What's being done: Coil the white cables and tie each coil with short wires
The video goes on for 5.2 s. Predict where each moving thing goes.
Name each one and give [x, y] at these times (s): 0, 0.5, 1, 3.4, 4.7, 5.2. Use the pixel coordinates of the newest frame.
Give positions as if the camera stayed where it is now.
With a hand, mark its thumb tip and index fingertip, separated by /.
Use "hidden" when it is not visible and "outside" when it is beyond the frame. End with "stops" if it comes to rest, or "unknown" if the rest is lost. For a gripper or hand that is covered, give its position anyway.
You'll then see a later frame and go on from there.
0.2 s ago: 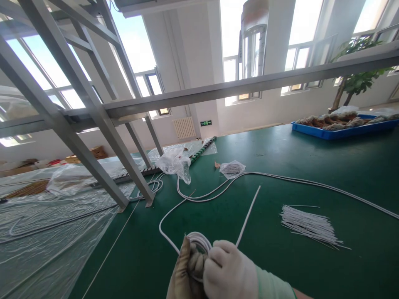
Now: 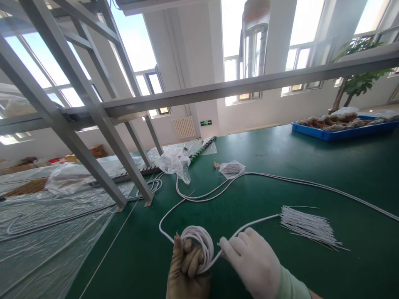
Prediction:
white cable: [199, 243] [212, 249] [221, 242] [227, 253] [228, 253] [231, 259]
short white tie wire: hidden hidden hidden [270, 229] [236, 276] [233, 254]
left hand: [182, 238]/[186, 244] [201, 242]/[204, 242] [211, 232]/[218, 237] [218, 233]/[219, 232] [225, 246]/[223, 234] unknown
right hand: [223, 247]/[217, 243] [222, 242]/[216, 230] [224, 245]/[226, 247] [278, 230]/[277, 234] [226, 272]/[219, 237] [234, 250]/[228, 232]

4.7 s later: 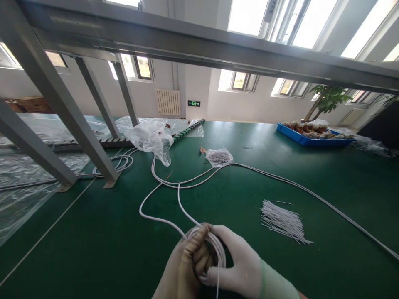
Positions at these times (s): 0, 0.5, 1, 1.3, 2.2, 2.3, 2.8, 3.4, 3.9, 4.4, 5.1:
white cable: [211, 252] [212, 258] [215, 255] [214, 255] [218, 259] [218, 260] [212, 256] [211, 256] [210, 260] [208, 256] [208, 256]
short white tie wire: [218, 282] [218, 255] [217, 233] [224, 232] [223, 244] [224, 244] [222, 242] [220, 240] [218, 238] [221, 240] [218, 238]
right hand: [207, 277]/[202, 233] [215, 247]/[212, 227] [220, 231]/[214, 229] [239, 209]/[225, 211] [229, 246]/[232, 254] [229, 250]/[235, 259] [233, 221]/[231, 235] [220, 246]/[230, 252] [221, 243]/[223, 239] [221, 246]/[231, 254] [219, 237]/[225, 249]

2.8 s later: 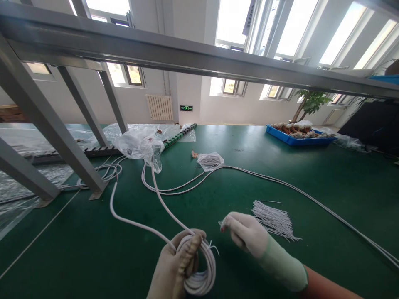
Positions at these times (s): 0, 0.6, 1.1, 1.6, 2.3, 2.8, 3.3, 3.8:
white cable: [201, 263] [200, 263] [199, 268] [197, 263] [197, 263] [195, 265] [194, 262] [193, 249]
short white tie wire: [211, 248] [210, 245] [207, 244] [211, 245] [208, 243] [204, 241] [202, 245] hidden
left hand: [202, 235]/[204, 239] [210, 237]/[208, 242] [202, 239]/[204, 238] [210, 237]/[208, 243] [204, 233]/[205, 240] [198, 237]/[199, 234] [202, 247]/[200, 236] [179, 229]/[193, 235]
right hand: [222, 225]/[221, 240] [210, 251]/[220, 257] [211, 249]/[213, 245] [211, 252]/[221, 259] [209, 243]/[216, 254] [211, 243]/[203, 242] [202, 250]/[202, 240] [201, 261]/[198, 256]

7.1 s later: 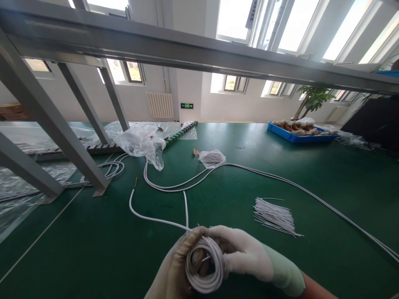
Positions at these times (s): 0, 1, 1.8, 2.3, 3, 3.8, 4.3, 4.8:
white cable: [205, 263] [209, 262] [208, 259] [209, 263] [205, 259] [204, 261] [205, 262] [203, 253]
short white tie wire: [204, 260] [207, 243] [218, 231] [215, 245] [216, 242] [214, 242] [216, 248] [211, 237]
right hand: [216, 268]/[200, 240] [213, 241]/[204, 232] [225, 220]/[217, 220] [220, 244]/[216, 243] [222, 222]/[225, 233] [214, 243]/[221, 254] [215, 251]/[218, 246] [212, 240]/[217, 252]

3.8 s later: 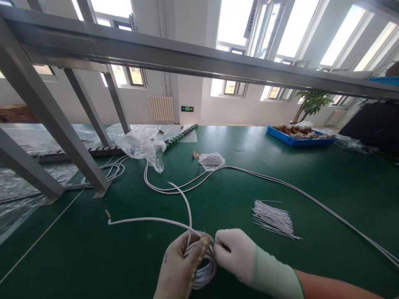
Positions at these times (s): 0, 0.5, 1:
white cable: [203, 263] [204, 264] [202, 255]
right hand: [213, 245]/[220, 256] [214, 253]/[217, 248] [211, 242]/[216, 255]

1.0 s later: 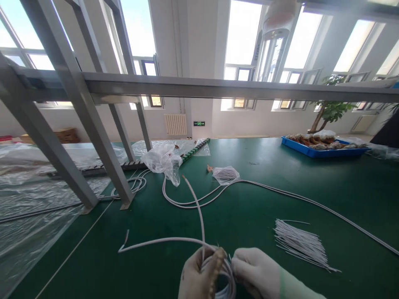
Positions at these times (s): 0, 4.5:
white cable: [262, 186] [302, 197]
right hand: [230, 263]/[237, 278] [304, 203]/[305, 198]

